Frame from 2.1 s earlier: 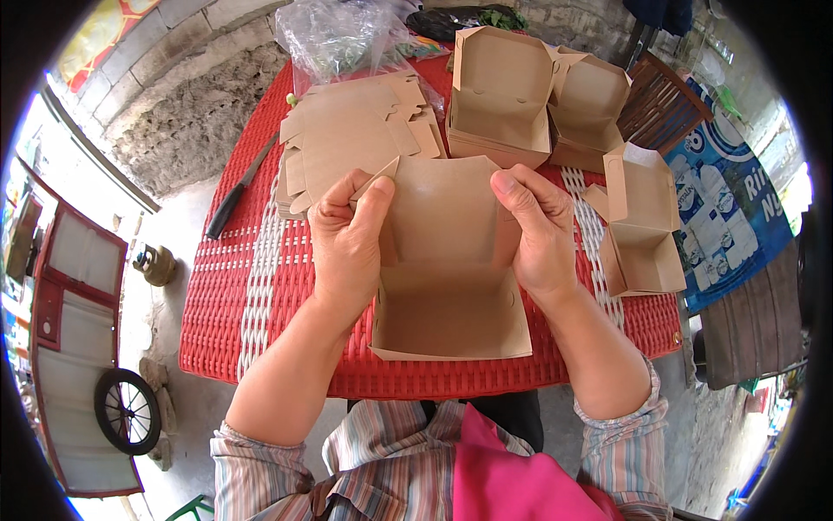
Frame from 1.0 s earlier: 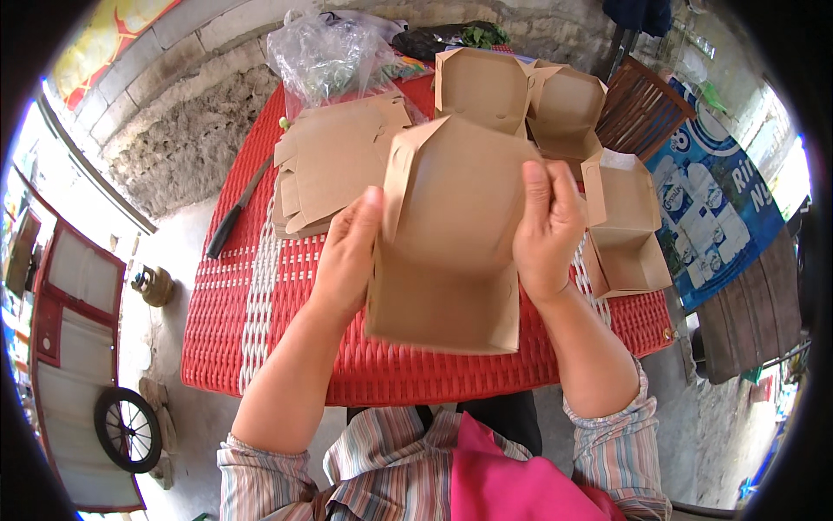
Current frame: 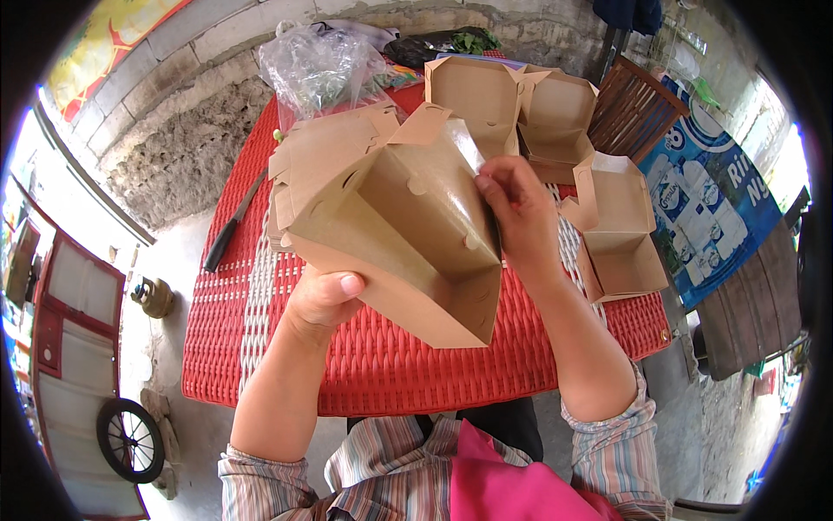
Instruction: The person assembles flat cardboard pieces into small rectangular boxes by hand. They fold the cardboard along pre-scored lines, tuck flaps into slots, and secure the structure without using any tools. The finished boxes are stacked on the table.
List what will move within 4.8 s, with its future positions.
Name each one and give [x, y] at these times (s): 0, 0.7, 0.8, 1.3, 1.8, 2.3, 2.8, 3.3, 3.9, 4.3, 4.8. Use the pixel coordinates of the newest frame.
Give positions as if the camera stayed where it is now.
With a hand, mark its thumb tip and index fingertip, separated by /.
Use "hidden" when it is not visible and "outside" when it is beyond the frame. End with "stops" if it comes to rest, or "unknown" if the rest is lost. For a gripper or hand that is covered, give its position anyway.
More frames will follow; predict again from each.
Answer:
brown cardboard box with hinged lid: [410, 228] [403, 245] [408, 252] [420, 282] [413, 262] [409, 265] [421, 287] [426, 289] [430, 300] [288, 317] [470, 284]
brown cardboard box with protruding flaps: [614, 231] [614, 231] [614, 231] [614, 231] [614, 231] [614, 231] [614, 231] [568, 202] [543, 188] [493, 244] [489, 276]
left hand: [353, 284]/[385, 208] [344, 254]/[342, 147] [289, 189]/[296, 128] [387, 244]/[386, 233] [368, 228]/[367, 221] [364, 221]/[366, 216] [373, 266]/[369, 228] [381, 312]/[357, 261] [380, 311]/[372, 271] [231, 352]/[217, 313] [373, 318]/[380, 266]
right hand: [482, 178]/[477, 172] [445, 223]/[449, 215] [449, 223]/[455, 219] [446, 245]/[445, 237] [454, 221]/[450, 197] [451, 228]/[434, 208] [639, 295]/[629, 276] [571, 306]/[564, 296] [536, 310]/[525, 299] [511, 339]/[497, 330] [581, 220]/[541, 201]

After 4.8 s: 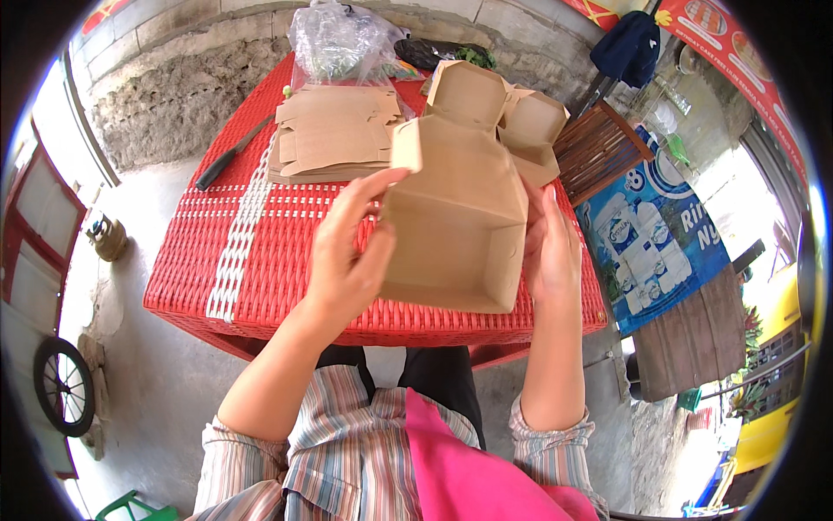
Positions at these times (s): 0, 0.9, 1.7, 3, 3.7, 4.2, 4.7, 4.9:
brown cardboard box with hinged lid: [456, 215] [468, 197] [468, 200] [444, 215] [445, 217] [452, 228] [570, 231] [573, 228]
brown cardboard box with protruding flaps: [459, 237] [443, 280] [443, 280] [429, 279] [431, 280] [401, 278] [540, 247] [542, 241]
left hand: [380, 220]/[399, 177] [427, 176]/[431, 164] [421, 190]/[423, 180] [421, 190]/[418, 195] [411, 200]/[420, 191] [411, 224]/[418, 204] [429, 223]/[429, 211] [424, 215]/[425, 206]
right hand: [543, 189]/[514, 175] [514, 173]/[518, 162] [511, 185]/[516, 174] [486, 201]/[500, 192] [493, 205]/[512, 182] [442, 292]/[423, 277] [566, 284]/[561, 274] [565, 289]/[563, 271]

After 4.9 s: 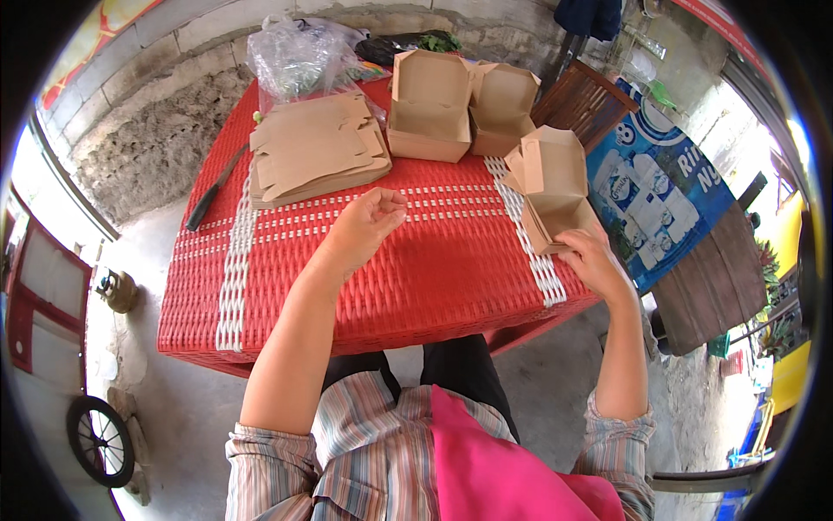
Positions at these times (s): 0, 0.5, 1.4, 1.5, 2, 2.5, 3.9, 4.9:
flat die-cut cardboard sheet: [316, 141] [316, 141] [333, 180] [350, 215] [376, 251] [373, 239] [354, 238] [355, 242]
left hand: [402, 212]/[403, 203] [309, 191]/[299, 166] [326, 244]/[333, 235] [350, 295]/[360, 282] [348, 348]/[355, 329] [347, 316]/[332, 294] [331, 327]/[339, 308] [345, 381]/[350, 339]
right hand: [563, 257]/[557, 239] [422, 220]/[417, 212] [398, 265]/[386, 219] [416, 297]/[404, 272] [430, 336]/[425, 322] [423, 298]/[421, 291] [386, 334]/[376, 299] [390, 359]/[374, 331]

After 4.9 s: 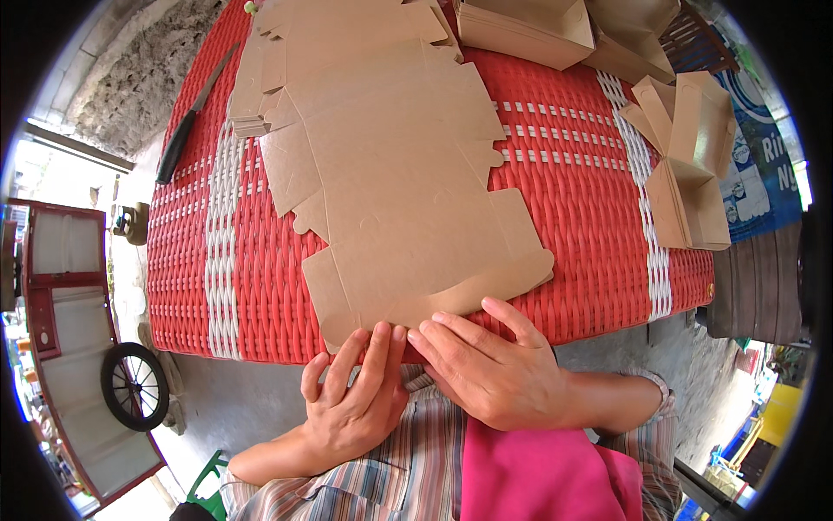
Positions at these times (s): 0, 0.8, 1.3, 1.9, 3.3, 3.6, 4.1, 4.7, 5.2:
flat die-cut cardboard sheet: [404, 189] [399, 183] [400, 201] [472, 261] [464, 222] [465, 223] [465, 230] [472, 233] [460, 275]
left hand: [383, 380]/[392, 334] [335, 392]/[352, 346] [374, 370]/[365, 365] [392, 370]/[404, 342] [438, 351]/[456, 311] [430, 354]/[455, 320] [381, 362]/[407, 327] [364, 300]/[345, 257] [367, 384]/[404, 371]
right hand: [446, 373]/[427, 334] [535, 321]/[525, 292] [565, 321]/[586, 246] [567, 320]/[549, 308] [500, 342]/[473, 308] [498, 352]/[473, 319] [546, 331]/[532, 307] [571, 302]/[600, 235] [560, 336]/[531, 313]

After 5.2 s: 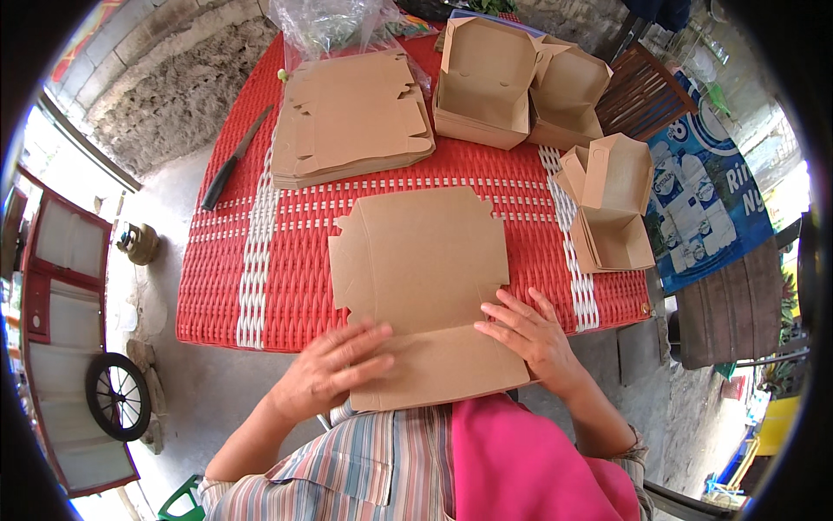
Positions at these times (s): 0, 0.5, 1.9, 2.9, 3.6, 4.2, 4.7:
flat die-cut cardboard sheet: [427, 297] [436, 296] [430, 258] [436, 259] [428, 254] [388, 273] [382, 260]
left hand: [356, 378]/[385, 361] [373, 348]/[377, 329] [410, 353]/[413, 320] [362, 330]/[366, 305] [419, 346]/[388, 278] [331, 248]/[313, 228] [365, 318]/[361, 278]
right hand: [505, 345]/[479, 326] [492, 344]/[484, 316] [438, 347]/[428, 319] [532, 283]/[522, 262] [427, 360]/[414, 311] [446, 372]/[425, 346] [430, 345]/[421, 328]

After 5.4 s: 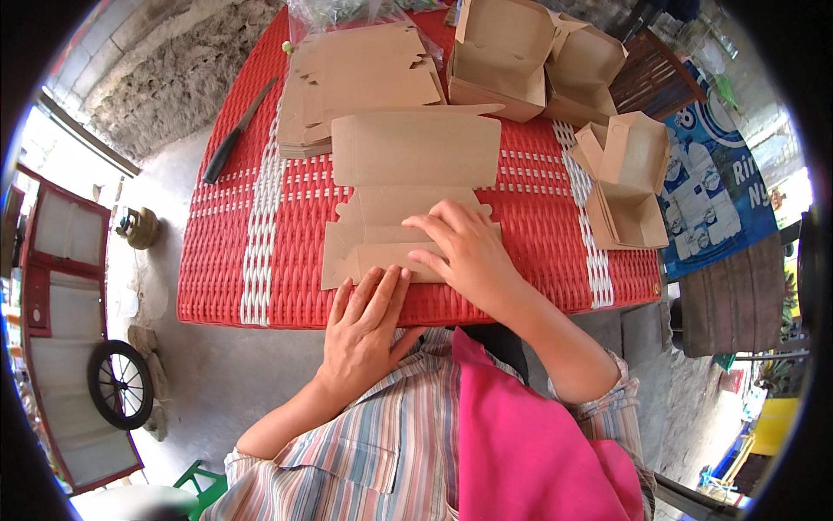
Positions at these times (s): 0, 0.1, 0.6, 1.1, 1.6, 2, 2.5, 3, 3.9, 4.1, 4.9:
flat die-cut cardboard sheet: [411, 198] [412, 200] [415, 201] [413, 199] [413, 196] [412, 200] [422, 221] [430, 215] [435, 215] [431, 211] [420, 205]
left hand: [416, 330]/[404, 273] [417, 332]/[405, 274] [424, 335]/[409, 279] [410, 335]/[392, 283] [367, 334]/[358, 290] [343, 303]/[342, 275] [349, 321]/[357, 305] [356, 319]/[353, 289] [369, 314]/[361, 315] [368, 310]/[357, 305] [369, 315]/[374, 294]
right hand: [416, 253]/[416, 230] [424, 271]/[420, 244] [430, 324]/[422, 284] [450, 309]/[449, 282] [488, 299]/[484, 270] [488, 291]/[482, 283] [494, 324]/[474, 312] [458, 317]/[461, 318] [431, 327]/[407, 299] [420, 297]/[414, 281] [428, 308]/[409, 282]

